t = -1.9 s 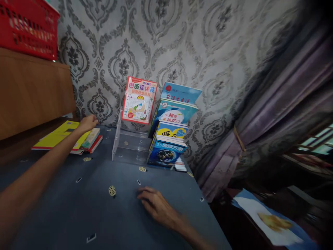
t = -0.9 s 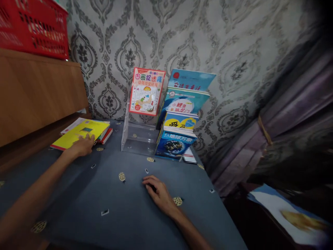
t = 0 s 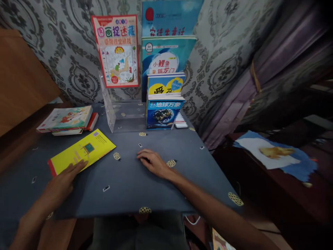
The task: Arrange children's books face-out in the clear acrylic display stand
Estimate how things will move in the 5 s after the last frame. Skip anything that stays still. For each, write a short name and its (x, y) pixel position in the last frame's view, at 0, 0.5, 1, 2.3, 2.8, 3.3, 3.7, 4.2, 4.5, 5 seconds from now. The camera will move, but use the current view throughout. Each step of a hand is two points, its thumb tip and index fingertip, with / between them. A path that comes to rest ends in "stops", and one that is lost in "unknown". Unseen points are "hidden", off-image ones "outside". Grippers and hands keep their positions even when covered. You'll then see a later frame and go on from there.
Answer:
yellow workbook with red bottom stripe: (83, 153) (94, 158) (112, 162) (166, 156) (164, 157) (162, 156) (163, 156) (162, 156) (163, 157) (164, 158)
left hand: (64, 188)/(85, 163) (68, 198)/(93, 171) (87, 193)/(110, 175) (157, 169)/(162, 168) (146, 148)/(149, 145) (140, 143)/(144, 135) (136, 134)/(137, 130) (137, 135)/(138, 132) (139, 138)/(140, 135) (140, 143)/(142, 140)
right hand: (141, 159)/(135, 160) (140, 160)/(135, 158) (138, 164)/(134, 162) (151, 151)/(148, 145) (161, 146)/(161, 139) (172, 145)/(171, 138) (136, 150)/(134, 145) (138, 165)/(131, 161) (141, 185)/(133, 181) (176, 145)/(173, 139)

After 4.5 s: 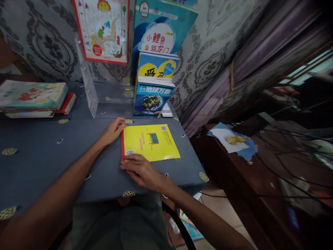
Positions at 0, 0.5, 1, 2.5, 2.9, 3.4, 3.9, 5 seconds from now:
yellow workbook with red bottom stripe: (149, 143) (147, 144) (148, 144) (148, 145) (148, 144) (148, 142) (147, 143) (155, 150)
left hand: (125, 124)/(126, 122) (126, 129)/(128, 127) (127, 130)/(128, 129) (132, 140)/(135, 138) (146, 165)/(150, 149) (139, 157)/(152, 152) (134, 157)/(143, 154) (136, 147)/(130, 151)
right hand: (126, 171)/(118, 168) (161, 133)/(159, 127) (178, 155)/(172, 152) (157, 176)/(150, 167) (166, 171)/(159, 165) (173, 162)/(169, 152) (171, 144)/(170, 136) (165, 146)/(167, 148)

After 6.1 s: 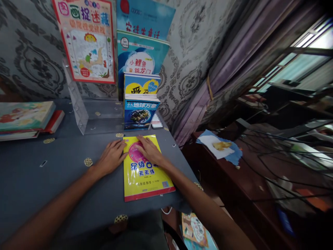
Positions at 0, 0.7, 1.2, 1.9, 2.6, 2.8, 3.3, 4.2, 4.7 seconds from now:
yellow workbook with red bottom stripe: (146, 164) (143, 164) (145, 164) (144, 163) (144, 158) (144, 159) (143, 159) (143, 159) (137, 162)
right hand: (135, 145)/(134, 137) (156, 143)/(149, 137) (170, 177)/(162, 174) (169, 193)/(163, 187) (124, 222)/(119, 199) (131, 215)/(127, 192) (155, 189)/(151, 171) (142, 140)/(145, 132) (142, 146)/(148, 137)

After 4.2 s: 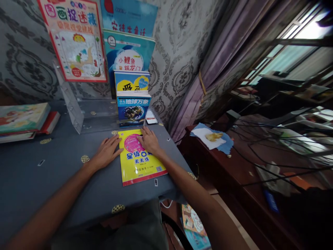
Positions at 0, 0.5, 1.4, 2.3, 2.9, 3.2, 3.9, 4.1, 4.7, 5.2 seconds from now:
yellow workbook with red bottom stripe: (139, 154) (133, 157) (134, 157) (125, 155) (125, 156) (116, 158) (108, 165) stops
right hand: (138, 136)/(140, 129) (137, 141)/(144, 133) (139, 140)/(144, 133) (145, 132)/(144, 130) (142, 135)/(141, 135) (138, 139)/(138, 139) (138, 142)/(138, 140) (138, 144)/(135, 142) (138, 144)/(133, 144) (142, 144)/(138, 144)

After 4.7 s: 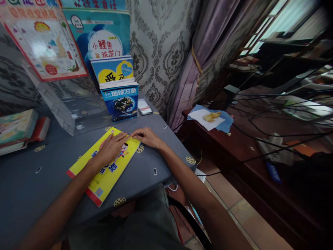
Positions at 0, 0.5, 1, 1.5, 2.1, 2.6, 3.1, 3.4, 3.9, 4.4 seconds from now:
left hand: (121, 144)/(130, 138) (131, 147)/(137, 143) (132, 148)/(138, 143) (130, 152)/(137, 149) (126, 170)/(133, 160) (116, 187)/(125, 174) (105, 202)/(115, 187) (100, 201)/(110, 189) (88, 209)/(100, 204) (79, 211)/(91, 205)
right hand: (133, 137)/(129, 138) (137, 136)/(134, 137) (138, 136)/(134, 137) (137, 136)/(134, 137) (136, 137)/(134, 137) (135, 137)/(134, 137) (135, 138)/(133, 138) (134, 146)/(133, 146) (107, 201)/(100, 197) (104, 210)/(94, 208)

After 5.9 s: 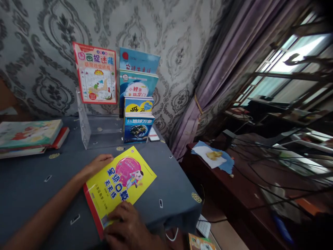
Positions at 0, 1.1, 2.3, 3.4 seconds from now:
yellow workbook with red bottom stripe: (119, 185) (117, 164) (106, 160) (91, 137)
left hand: (118, 159)/(111, 164) (98, 145)/(99, 151) (86, 143)/(95, 146) (76, 135)/(77, 132)
right hand: (103, 238)/(104, 233) (136, 160)/(132, 165) (127, 153)/(126, 162) (106, 130)/(105, 133)

